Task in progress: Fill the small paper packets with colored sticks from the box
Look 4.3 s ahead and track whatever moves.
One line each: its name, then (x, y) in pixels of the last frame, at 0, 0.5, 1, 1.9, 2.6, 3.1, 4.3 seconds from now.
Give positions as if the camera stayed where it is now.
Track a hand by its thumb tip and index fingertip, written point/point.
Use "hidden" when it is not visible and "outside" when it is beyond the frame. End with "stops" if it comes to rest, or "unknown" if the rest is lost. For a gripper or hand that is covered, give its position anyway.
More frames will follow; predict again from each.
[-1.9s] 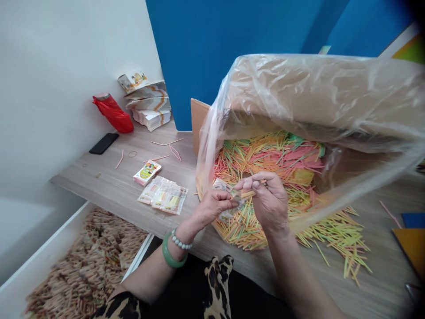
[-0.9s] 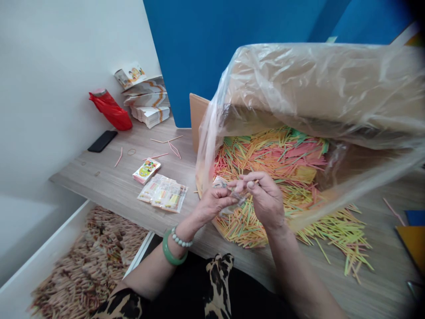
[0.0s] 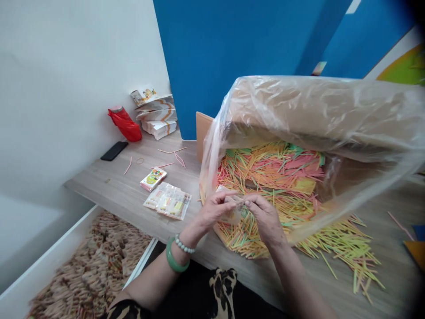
small printed packet: (237, 204) (235, 207) (170, 196) stops
small printed packet: hidden hidden (224, 204) (233, 197) (217, 191) (233, 247) (254, 206)
left hand: (239, 203)/(239, 196) (240, 211)/(241, 207) (174, 189)/(179, 190) (228, 205)/(226, 192) (228, 194)/(227, 188) (235, 241)/(232, 246) (251, 203)/(263, 203)
right hand: (245, 201)/(244, 204) (236, 213)/(237, 217) (248, 214)/(246, 216) (239, 206)/(237, 211) (268, 221)/(268, 230) (252, 210)/(251, 208) (242, 197)/(243, 197)

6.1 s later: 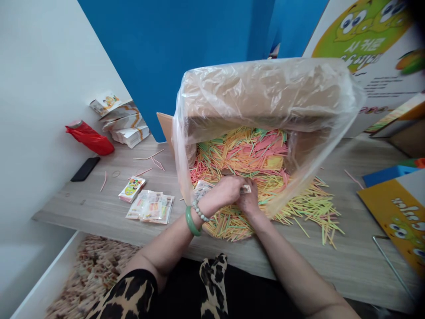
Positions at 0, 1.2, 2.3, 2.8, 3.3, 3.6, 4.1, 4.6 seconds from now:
small printed packet: (244, 189) (214, 195) (213, 201) (210, 192) (212, 197) (160, 202) (148, 202) (150, 205)
small printed packet: hidden hidden hidden hidden hidden (201, 199) (207, 198) (216, 208)
left hand: (240, 189)/(246, 190) (218, 189)/(213, 196) (220, 194)/(221, 197) (213, 189)/(217, 195) unknown
right hand: (234, 188)/(233, 188) (228, 190)/(227, 192) (226, 175)/(224, 173) (213, 189)/(207, 180) (210, 197)/(213, 200) (207, 198)/(209, 201) (212, 197)/(217, 189) (219, 196)/(216, 192)

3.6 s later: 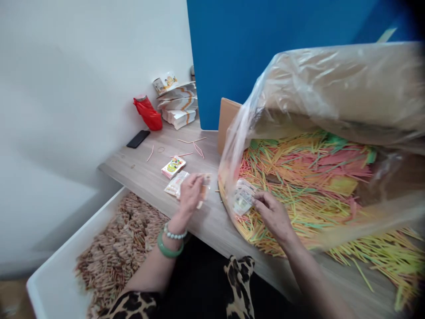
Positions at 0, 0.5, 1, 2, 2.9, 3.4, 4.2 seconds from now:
small printed packet: (203, 187) (188, 183) (190, 186) stops
small printed packet: (243, 197) (245, 198) (260, 212) (255, 204) (258, 200) (254, 196) (251, 193)
left hand: (206, 178)/(207, 185) (194, 176)/(189, 169) (267, 205)/(265, 204) (258, 198)/(260, 200) (263, 201)/(261, 204) (256, 198)/(257, 199) (254, 194)/(256, 194)
right hand: (252, 199)/(251, 202) (252, 199)/(258, 192) (269, 201)/(265, 196) unknown

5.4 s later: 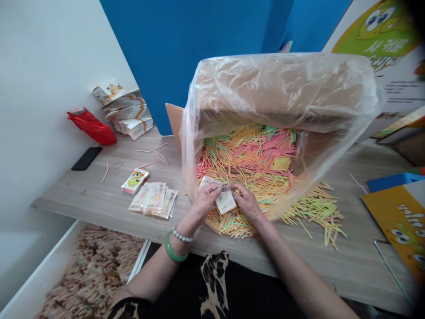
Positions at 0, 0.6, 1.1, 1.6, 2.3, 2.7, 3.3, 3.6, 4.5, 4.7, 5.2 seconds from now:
small printed packet: (226, 200) (225, 205) (221, 202) (225, 206) (221, 204) (222, 193) (218, 193) (215, 193) (160, 194) (155, 195) (157, 198)
small printed packet: hidden hidden hidden hidden hidden hidden hidden hidden (208, 191) (210, 193) (216, 207)
bunch of colored sticks: (238, 191) (247, 185) (237, 184) (238, 183) (227, 187) hidden hidden hidden hidden hidden hidden
left hand: (226, 189)/(225, 191) (225, 197)/(223, 202) (225, 191)/(223, 194) (225, 198)/(223, 201) (229, 196)/(225, 197) (224, 187)/(228, 190) (217, 186)/(220, 189) (209, 186)/(213, 188) (163, 188)/(159, 185) (159, 187)/(150, 180) (221, 195)/(221, 192)
right hand: (232, 192)/(229, 191) (244, 178)/(245, 179) (235, 179)/(235, 180) (235, 176)/(236, 177) (225, 182)/(225, 186) (225, 181)/(218, 184) (222, 191)/(218, 188) (216, 195)/(218, 199) (211, 196)/(219, 194) (215, 195)/(215, 196) (221, 194)/(220, 202)

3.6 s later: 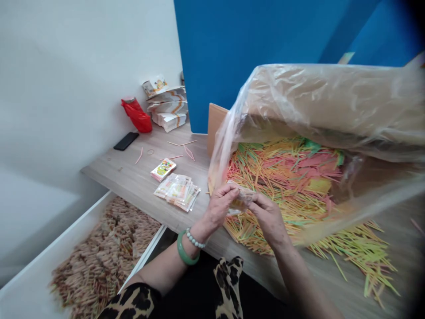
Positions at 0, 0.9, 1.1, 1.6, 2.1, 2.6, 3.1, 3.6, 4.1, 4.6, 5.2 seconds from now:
small printed packet: (243, 198) (184, 186) stops
small printed packet: hidden (232, 195) (233, 197) (243, 213) (239, 202) (229, 240) (234, 234) (233, 222) (253, 256) (244, 244) (242, 214)
clear plastic box liner: (322, 140) (322, 140) (322, 140) (322, 140) (322, 140) (322, 140) (322, 140) (322, 140) (322, 140) (339, 138) (340, 133)
left hand: (243, 190)/(244, 192) (189, 181)/(186, 177) (187, 179)/(180, 171) (252, 202)/(250, 199) (246, 195)/(243, 197) (226, 240)/(228, 248) (231, 231)/(230, 237) (227, 219)/(231, 224) (251, 255)/(250, 255) (239, 241)/(239, 240) (242, 204)/(243, 211)
right hand: (245, 201)/(246, 205) (235, 200)/(243, 201) (238, 201)/(238, 202) (252, 201)/(247, 209) (279, 208)/(281, 209) (253, 233)/(244, 230) (249, 223)/(248, 224) (267, 202)/(262, 199) (282, 193)/(280, 196) (291, 247)/(286, 250) (300, 212)/(295, 209)

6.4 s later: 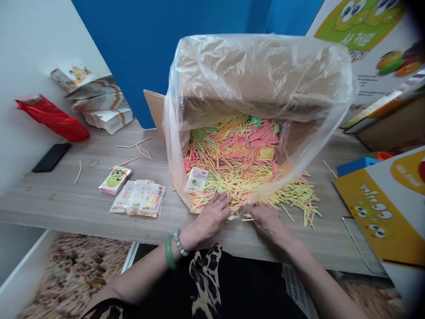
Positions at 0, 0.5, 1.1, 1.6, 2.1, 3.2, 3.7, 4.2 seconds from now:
small printed packet: (231, 215) (215, 192) (219, 187) (205, 187) (208, 186) (208, 188) (210, 185) (206, 182)
bunch of colored sticks: (248, 217) (244, 170) (229, 175) (219, 177) (231, 172) (217, 177) hidden hidden
left hand: (225, 213)/(230, 213) (216, 187)/(220, 186) (217, 185)/(222, 186) (207, 178)/(206, 179) (216, 180)/(213, 185) (217, 187)/(212, 194) (213, 180)/(215, 188) (206, 176)/(210, 180)
right hand: (255, 215)/(241, 210) (235, 174)/(237, 180) (206, 180)/(208, 184) (213, 179)/(212, 180) (228, 161)/(229, 164) (216, 167)/(215, 172) (209, 170)/(204, 173) (210, 181)/(210, 181)

